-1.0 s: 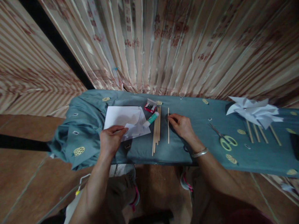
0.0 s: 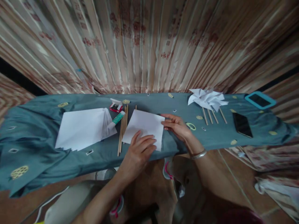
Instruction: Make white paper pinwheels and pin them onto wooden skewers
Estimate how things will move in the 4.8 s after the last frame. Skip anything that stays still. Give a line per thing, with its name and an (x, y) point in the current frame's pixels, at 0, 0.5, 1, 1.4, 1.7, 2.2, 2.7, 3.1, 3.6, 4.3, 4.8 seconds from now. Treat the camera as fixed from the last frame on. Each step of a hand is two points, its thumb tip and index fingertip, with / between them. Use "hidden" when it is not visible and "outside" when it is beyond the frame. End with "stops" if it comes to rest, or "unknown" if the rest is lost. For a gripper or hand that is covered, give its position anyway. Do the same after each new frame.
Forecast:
white square paper sheet: (144, 129) (158, 131) (157, 129) (155, 127) (154, 127) (152, 128) (153, 128) (153, 127) (153, 127) (154, 128) (157, 129)
left hand: (152, 149)/(157, 148) (153, 142)/(155, 140) (149, 139)/(150, 129) (155, 147)/(160, 137) (158, 152)/(159, 138) (157, 154)/(158, 140) (156, 154)/(159, 141) (156, 155)/(158, 141) (156, 155)/(157, 141) (155, 155)/(157, 141) (157, 152)/(157, 136)
right hand: (160, 124)/(160, 116) (175, 131)/(173, 121) (165, 130)/(161, 125) (162, 128)/(159, 121) (161, 128)/(158, 121) (161, 137)/(155, 129) (159, 139)/(155, 128) (159, 138)/(155, 128) (159, 139)/(154, 130) (172, 137)/(167, 133) (173, 130)/(172, 128)

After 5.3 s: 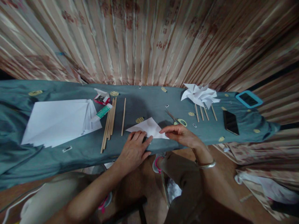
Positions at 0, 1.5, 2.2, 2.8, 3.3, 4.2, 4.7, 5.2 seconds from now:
white square paper sheet: (149, 129) (139, 129) (138, 129) (138, 129) (139, 128) (141, 125) (141, 128) (141, 129)
left hand: (149, 151)/(152, 138) (148, 158)/(150, 144) (148, 158)/(150, 144) (130, 145)/(132, 134) stops
right hand: (165, 136)/(159, 135) (133, 130)/(129, 130) (134, 131)/(129, 129) (132, 131)/(129, 127) (145, 144)/(141, 140) (137, 138)/(131, 133) (142, 137)/(141, 130) (144, 132)/(142, 130)

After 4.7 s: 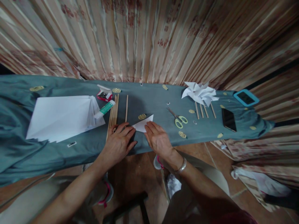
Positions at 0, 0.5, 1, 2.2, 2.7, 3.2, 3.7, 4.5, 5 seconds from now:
white square paper sheet: (144, 124) (144, 125) (144, 126) (143, 124) (143, 124) (144, 124) (143, 124) (153, 124) (153, 125)
left hand: (134, 140)/(137, 132) (134, 140)/(136, 131) (134, 140)/(136, 131) (134, 139)/(136, 131) (134, 140)/(136, 132) (135, 136)/(137, 127) (136, 130)/(136, 117) (145, 123)/(141, 116) (146, 125)/(143, 117)
right hand: (145, 133)/(143, 126) (147, 128)/(145, 126) (148, 131)/(148, 121) (148, 128)/(150, 116) (147, 129)/(151, 117) (147, 127)/(153, 114) (142, 130)/(148, 113) (160, 118)/(158, 120) (158, 118)/(156, 119)

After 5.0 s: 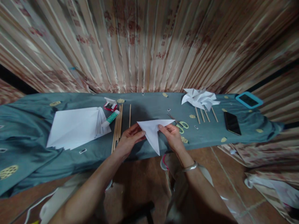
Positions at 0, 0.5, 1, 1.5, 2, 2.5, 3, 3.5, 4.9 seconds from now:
white square paper sheet: (154, 131) (156, 129) (149, 128) (143, 133) (141, 128) (150, 121) (140, 116) (129, 110) (125, 102)
green-handled scissors: (179, 124) (179, 124) (179, 124) (179, 124) (179, 124) (179, 124) (177, 124) (176, 125) (140, 134)
left hand: (148, 132)/(145, 125) (149, 135)/(149, 128) (148, 136)/(146, 129) (141, 136)/(142, 130) (139, 128)/(137, 127) (136, 125)/(133, 125) unknown
right hand: (158, 125)/(157, 126) (154, 125)/(157, 120) (149, 124)/(154, 118) (145, 128)/(145, 121) (144, 131)/(140, 128) (163, 122)/(162, 122) (171, 120)/(169, 121) (178, 130)/(178, 126) (139, 140)/(134, 135)

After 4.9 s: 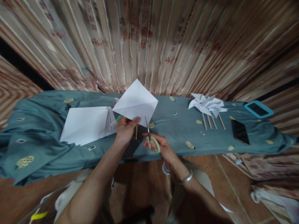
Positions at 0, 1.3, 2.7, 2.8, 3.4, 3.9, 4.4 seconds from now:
white square paper sheet: (136, 103) (140, 105) (144, 110) (145, 110) (148, 111) (145, 122) (141, 110)
green-handled scissors: (149, 135) (150, 135) (152, 134) (152, 134) (154, 134) (155, 140) (160, 136)
left hand: (142, 118)/(137, 116) (144, 120)/(138, 118) (147, 124)/(143, 121) (148, 125)/(143, 122) (144, 122)/(138, 115) (134, 119)/(134, 117) (128, 115)/(126, 121)
right hand: (148, 141)/(142, 136) (147, 141)/(143, 137) (147, 140)/(148, 140) (147, 140)/(148, 141) (149, 139)/(152, 141) (152, 147)/(152, 147) (159, 139)/(154, 138)

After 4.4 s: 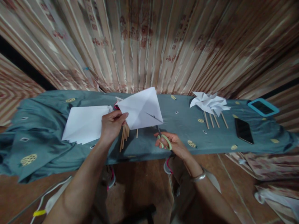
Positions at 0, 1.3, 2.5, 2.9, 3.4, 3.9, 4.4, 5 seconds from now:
green-handled scissors: (160, 134) (150, 137) (150, 137) (149, 137) (149, 136) stops
left hand: (129, 114)/(126, 119) (135, 114)/(132, 114) (134, 116)/(132, 116) (133, 115)/(131, 115) (133, 116)/(131, 116) (135, 116)/(133, 117) (136, 117)/(134, 118) (139, 119)/(136, 120)
right hand: (159, 138)/(155, 137) (147, 141)/(142, 140) (147, 143)/(143, 141) (146, 144)/(143, 140) (145, 145)/(143, 140) (145, 143)/(144, 139) (145, 143)/(143, 140) (146, 140)/(143, 139)

